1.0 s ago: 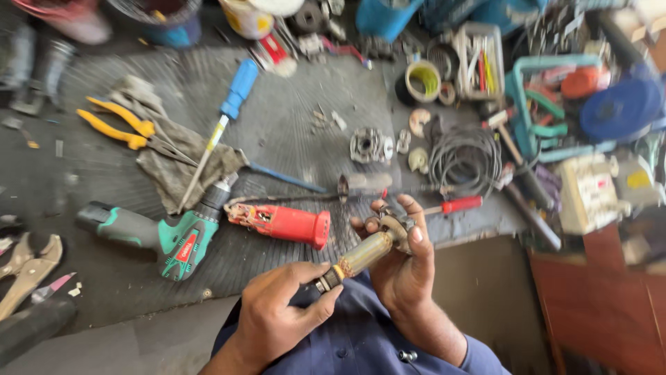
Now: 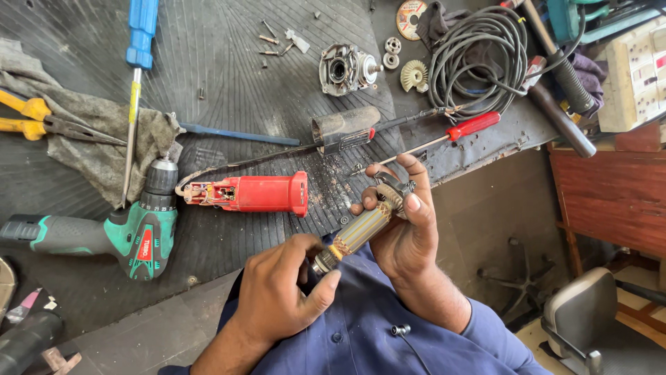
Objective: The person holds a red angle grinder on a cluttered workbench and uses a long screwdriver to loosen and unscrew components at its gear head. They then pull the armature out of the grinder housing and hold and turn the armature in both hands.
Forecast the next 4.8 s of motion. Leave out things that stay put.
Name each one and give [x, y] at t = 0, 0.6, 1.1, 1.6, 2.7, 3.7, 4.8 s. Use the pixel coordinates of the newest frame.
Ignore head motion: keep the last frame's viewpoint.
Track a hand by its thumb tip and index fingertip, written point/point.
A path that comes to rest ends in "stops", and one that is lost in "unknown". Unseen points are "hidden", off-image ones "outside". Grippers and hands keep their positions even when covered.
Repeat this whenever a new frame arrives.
grinder motor armature: [361, 230] [359, 238] [361, 237] [360, 238] [363, 219] [420, 169] [377, 133]
left hand: [337, 273]/[317, 255] [347, 289]/[320, 269] [349, 287]/[321, 270] [346, 285]/[320, 271] [311, 223]/[320, 254] [376, 180]/[377, 186] [362, 157]/[353, 142]
right hand: [412, 200]/[402, 157] [409, 198]/[378, 163] [411, 198]/[380, 163] [410, 199]/[385, 164] [404, 224]/[410, 166] [447, 188]/[466, 119] [418, 180]/[476, 101]

